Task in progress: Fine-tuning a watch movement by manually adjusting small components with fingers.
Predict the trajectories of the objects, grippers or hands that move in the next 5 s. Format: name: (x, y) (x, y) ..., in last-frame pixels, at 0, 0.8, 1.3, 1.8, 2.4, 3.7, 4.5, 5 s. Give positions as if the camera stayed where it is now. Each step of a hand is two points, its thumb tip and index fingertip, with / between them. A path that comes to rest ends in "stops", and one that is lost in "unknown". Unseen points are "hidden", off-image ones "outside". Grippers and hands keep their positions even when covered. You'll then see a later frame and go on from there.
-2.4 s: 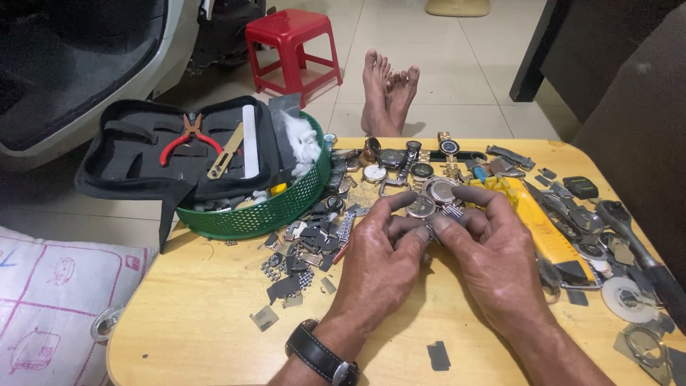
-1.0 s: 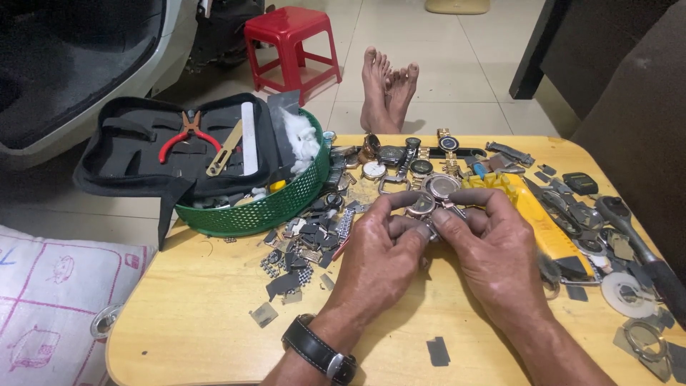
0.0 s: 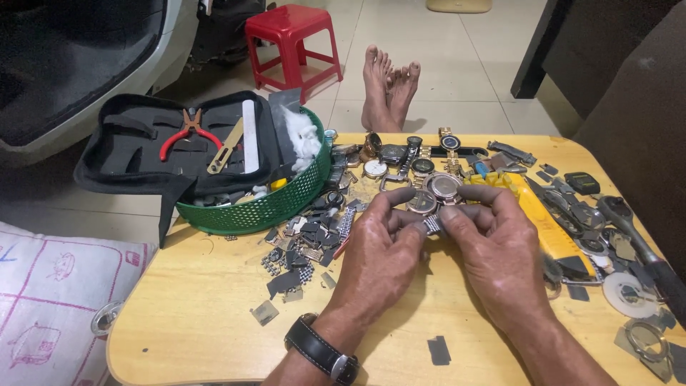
silver metal link watch band: (432, 224) (436, 227) (440, 232) (444, 234) (438, 227) (428, 228) (435, 235) (431, 218)
left hand: (418, 232)/(410, 189) (425, 229)/(419, 196) (425, 234)/(424, 201) (426, 235)/(434, 216) (423, 229)/(430, 220) (417, 227)/(422, 203) (434, 259)/(443, 226) (428, 226)/(432, 232)
right hand: (449, 220)/(459, 192) (450, 220)/(458, 200) (449, 217)/(457, 201) (452, 213)/(457, 200) (449, 215)/(451, 203) (439, 227)/(442, 207) (455, 210)/(458, 202) (459, 212)/(463, 190)

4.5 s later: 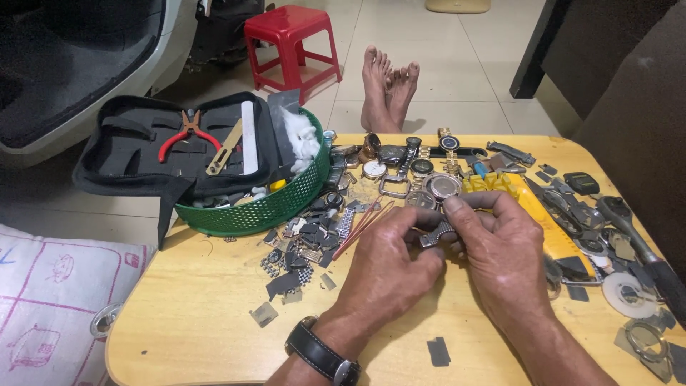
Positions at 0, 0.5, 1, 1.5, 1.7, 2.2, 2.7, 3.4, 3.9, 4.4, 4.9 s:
silver metal link watch band: (435, 235) (431, 218) (428, 224) (432, 226) (426, 219) (438, 228) (442, 221) (425, 226) (426, 229) (430, 231) (437, 217)
small dark gray sandpaper piece: hidden (448, 219) (428, 209) (435, 205) (431, 214) (441, 205) (448, 203) hidden hidden hidden hidden
left hand: (434, 260)/(442, 226) (427, 226)/(432, 232) (425, 227)/(441, 216) (429, 236)/(443, 204) (425, 233)/(430, 204) (433, 238)/(443, 219) (435, 235)/(441, 234) (418, 229)/(408, 181) (418, 231)/(408, 181) (420, 236)/(413, 183) (419, 235)/(407, 183)
right hand: (455, 210)/(457, 202) (459, 212)/(463, 190) (444, 214)/(446, 202) (448, 215)/(452, 199) (447, 220)/(452, 193) (453, 214)/(456, 200) (459, 210)/(459, 195) (428, 220)/(429, 214) (433, 223)/(426, 208) (438, 221)/(438, 192) (437, 227)/(445, 193)

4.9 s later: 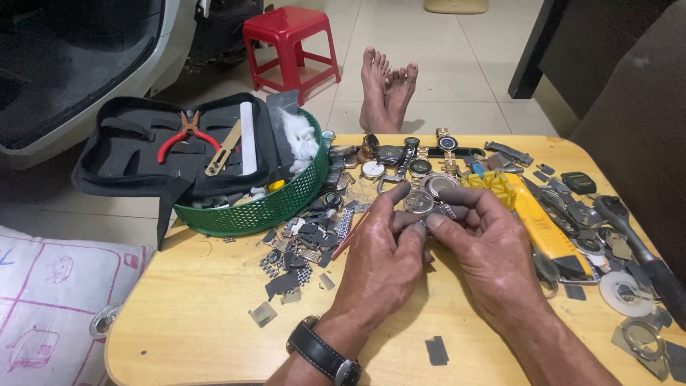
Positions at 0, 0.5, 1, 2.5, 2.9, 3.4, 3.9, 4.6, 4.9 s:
silver metal link watch band: (435, 217) (437, 227) (429, 223) (431, 222) (431, 223) (428, 220) (417, 214) (423, 220) (424, 222)
left hand: (417, 234)/(405, 182) (422, 237)/(416, 186) (418, 232)/(406, 183) (419, 229)/(405, 183) (419, 229)/(408, 186) (437, 234)/(435, 211) (411, 225)/(416, 209) (420, 232)/(433, 216) (417, 237)/(419, 198)
right hand: (435, 226)/(442, 192) (445, 212)/(452, 199) (440, 224)/(449, 196) (444, 220)/(449, 193) (446, 217)/(453, 195) (450, 217)/(456, 187) (438, 220)/(437, 208) (433, 224)/(439, 198) (438, 222)/(445, 196)

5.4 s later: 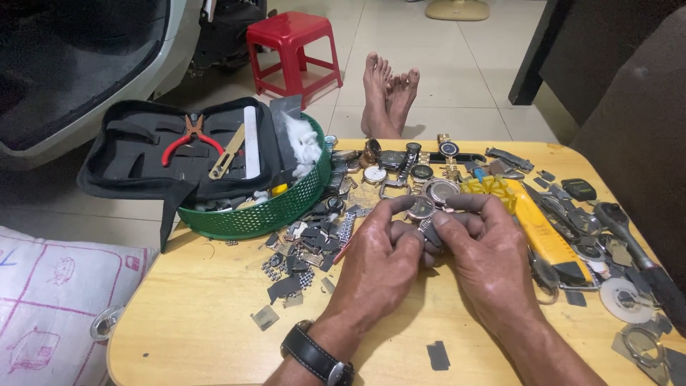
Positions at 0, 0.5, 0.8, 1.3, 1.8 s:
silver metal link watch band: (424, 226) (434, 243) (430, 234) (431, 232) (426, 226)
left hand: (413, 238)/(411, 199) (413, 235)/(432, 222) (439, 255)/(436, 215) (430, 250)/(435, 218) (425, 245)/(429, 222)

